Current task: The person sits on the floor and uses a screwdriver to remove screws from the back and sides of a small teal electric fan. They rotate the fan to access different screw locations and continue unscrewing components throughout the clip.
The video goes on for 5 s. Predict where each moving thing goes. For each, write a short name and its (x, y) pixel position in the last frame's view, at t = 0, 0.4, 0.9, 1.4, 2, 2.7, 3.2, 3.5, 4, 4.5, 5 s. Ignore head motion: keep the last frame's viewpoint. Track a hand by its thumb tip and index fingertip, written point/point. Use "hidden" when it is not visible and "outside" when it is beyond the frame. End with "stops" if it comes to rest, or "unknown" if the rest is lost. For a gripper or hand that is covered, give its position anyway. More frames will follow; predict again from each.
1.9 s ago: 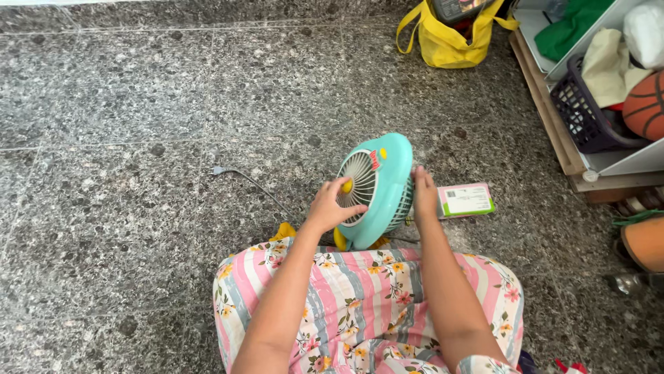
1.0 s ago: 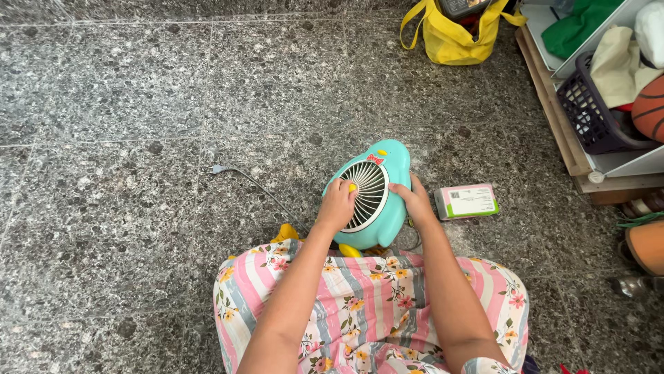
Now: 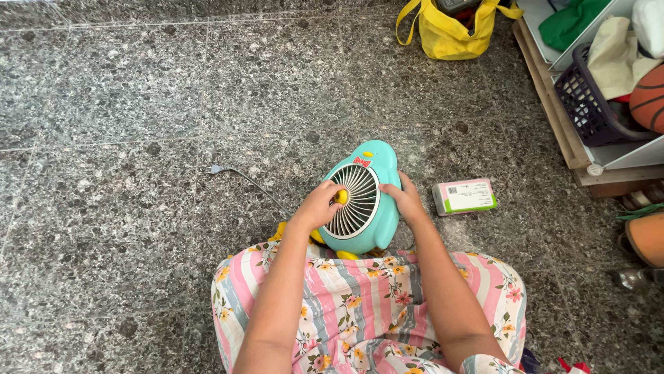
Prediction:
teal penguin-shaped electric fan: (359, 198) (358, 199) (355, 199) (355, 198) (356, 199) (354, 202) (342, 191) (336, 187) stops
left hand: (342, 206)/(344, 188) (340, 208)/(338, 195) (342, 204)/(329, 199) (345, 199)/(334, 191) (343, 195)/(332, 191) (319, 179)/(309, 190) (321, 171)/(302, 174) (318, 167)/(300, 170) (322, 168)/(306, 172) (328, 172)/(308, 176) (326, 177)/(306, 175)
right hand: (383, 187)/(386, 172) (381, 187)/(385, 174) (378, 188)/(385, 171) (380, 187)/(387, 170) (379, 188)/(384, 173) (384, 187)/(393, 179) (380, 178)/(386, 167) (348, 200)/(357, 182) (354, 195)/(362, 186) (327, 213)/(346, 171) (343, 198)/(359, 170)

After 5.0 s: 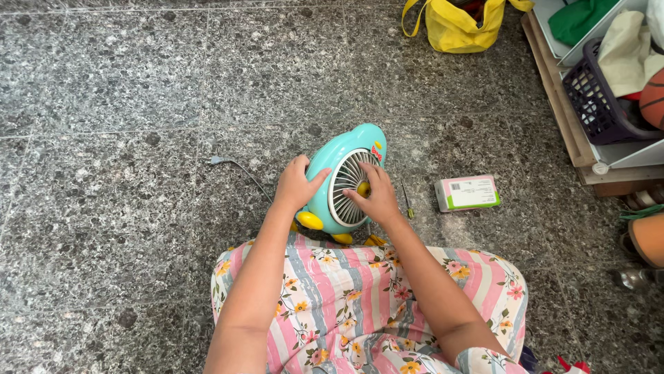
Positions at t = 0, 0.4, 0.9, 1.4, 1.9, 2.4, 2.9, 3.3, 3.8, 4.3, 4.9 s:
teal penguin-shaped electric fan: (342, 182) (344, 174) (339, 166) (334, 159) (335, 170) (325, 176) (325, 176) (323, 171) (321, 174) (338, 164) (330, 176)
left hand: (328, 172)/(308, 170) (305, 156)/(305, 148) (311, 166)/(289, 147) (295, 151)/(289, 144) (308, 166)/(295, 132) (293, 160)/(282, 129) (298, 164)/(284, 127) (302, 160)/(293, 133) (317, 162)/(300, 127) (308, 151)/(290, 144) (328, 170)/(298, 142)
right hand: (346, 194)/(362, 165) (360, 183)/(376, 162) (340, 213)/(358, 174) (355, 199)/(363, 176) (363, 187)/(375, 164) (361, 189)/(372, 166) (362, 188)/(373, 166) (360, 190)/(373, 167) (350, 202)/(363, 177) (366, 189)/(370, 189) (356, 199)/(355, 198)

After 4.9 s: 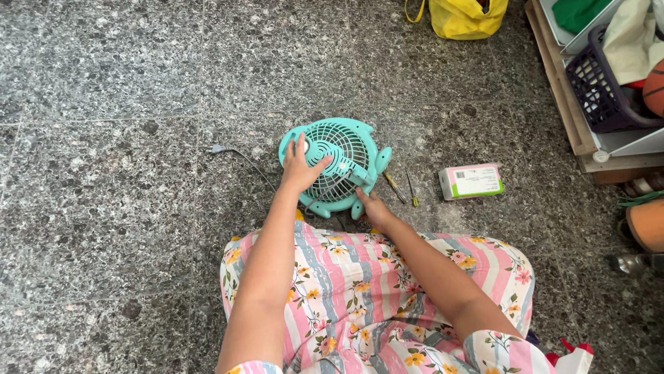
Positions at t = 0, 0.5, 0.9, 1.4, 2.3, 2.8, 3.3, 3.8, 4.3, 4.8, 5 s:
teal penguin-shaped electric fan: (332, 166) (334, 170) (335, 169) (345, 171) (335, 166) stops
thin screwdriver with green-yellow handle: (412, 191) (409, 190) (415, 191) (427, 192) (387, 203) (375, 205) (375, 206) (374, 205) hidden hidden hidden
left hand: (331, 160)/(299, 131) (325, 160)/(304, 137) (330, 163)/(309, 138) (349, 166)/(332, 138) (371, 215)/(359, 208) (371, 211)/(372, 208) stops
right hand: (358, 189)/(356, 188) (408, 190)/(416, 191) (421, 169)/(427, 173) (418, 198)/(418, 193) (387, 206)/(387, 201) (378, 211)/(376, 210) (375, 207)/(376, 204) (381, 210)/(379, 207) (385, 209)/(387, 207) (382, 215)/(385, 211) (378, 211)/(382, 218)

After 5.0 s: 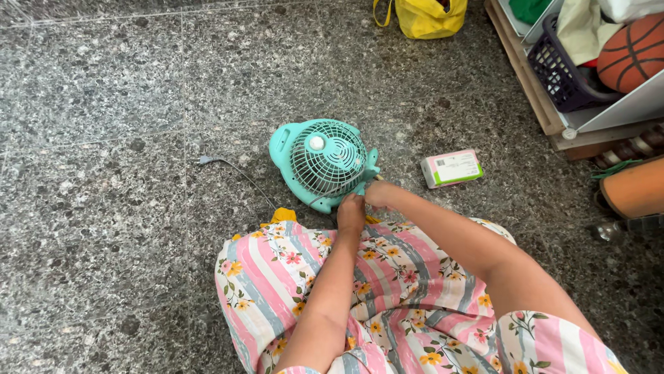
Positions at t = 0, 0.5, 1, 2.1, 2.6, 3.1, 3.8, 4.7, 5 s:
teal penguin-shaped electric fan: (324, 163) (324, 162) (322, 161) (321, 160) (321, 160) (320, 162) (321, 160) (317, 150) (320, 150)
thin screwdriver with green-yellow handle: hidden (365, 205) hidden hidden hidden hidden (366, 173) (401, 175) hidden
left hand: (361, 201)/(363, 201) (362, 202)/(361, 196) (361, 198)/(360, 200) (360, 199)/(360, 201) (360, 200)/(359, 201) (356, 200)/(356, 202) (359, 205)/(350, 201) (332, 203)/(324, 197) (339, 201)/(329, 196)
right hand: (369, 202)/(373, 208) (374, 206)/(377, 200) (370, 202)/(374, 203) (372, 204)/(375, 199) (369, 201)/(372, 199) (364, 198)/(368, 198) (375, 192)/(371, 191) (401, 172)/(398, 169) (398, 168)/(396, 163)

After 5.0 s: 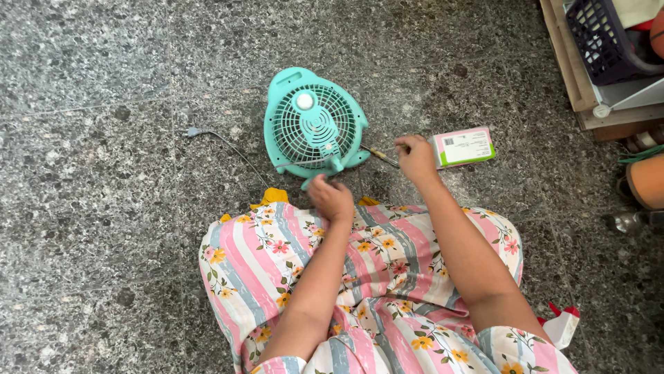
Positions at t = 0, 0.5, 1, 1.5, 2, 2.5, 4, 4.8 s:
tester screwdriver with yellowish shaft and dark end: (382, 157) (375, 156) (369, 158) (363, 159) hidden hidden hidden hidden
left hand: (334, 182)/(324, 176) (359, 168)/(352, 172) (355, 163)/(362, 167) (364, 159)/(375, 165) (369, 156)/(372, 155) (371, 155)/(372, 159) (363, 156)/(367, 155) (362, 156)/(366, 155)
right hand: (399, 148)/(397, 143) (383, 157)/(378, 153) (379, 160)/(380, 160) (374, 173)/(373, 169) (370, 161)/(380, 164) (370, 166)/(384, 172) (363, 165)/(374, 179) (370, 170)/(374, 165)

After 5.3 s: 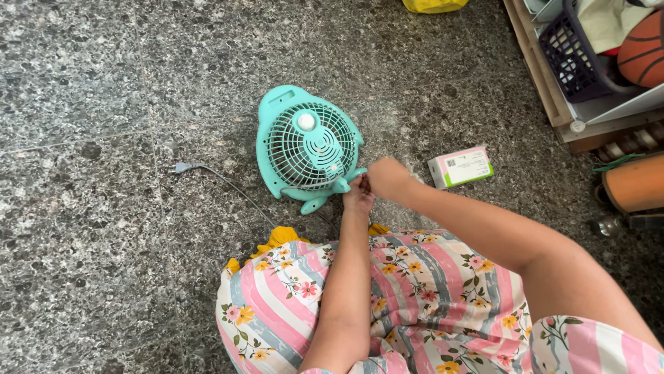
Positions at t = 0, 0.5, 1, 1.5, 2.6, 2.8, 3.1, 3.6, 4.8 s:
tester screwdriver with yellowish shaft and dark end: hidden hidden hidden hidden (369, 171) (375, 173) (367, 173) (373, 174) (397, 171)
left hand: (359, 171)/(361, 170) (357, 171)/(362, 168) (357, 171)/(361, 169) (359, 167)/(362, 170) (363, 170)/(368, 172) (367, 172)/(369, 172) (364, 171)/(367, 170) (361, 175)/(368, 178) (347, 181)/(350, 186)
right hand: (370, 182)/(381, 180) (378, 186)/(380, 182) (373, 186)/(375, 180) (373, 182)/(370, 179) (376, 179)/(370, 175) (373, 183)/(371, 173) (377, 182)/(374, 180) (381, 175)/(375, 173) (404, 182)/(406, 182)

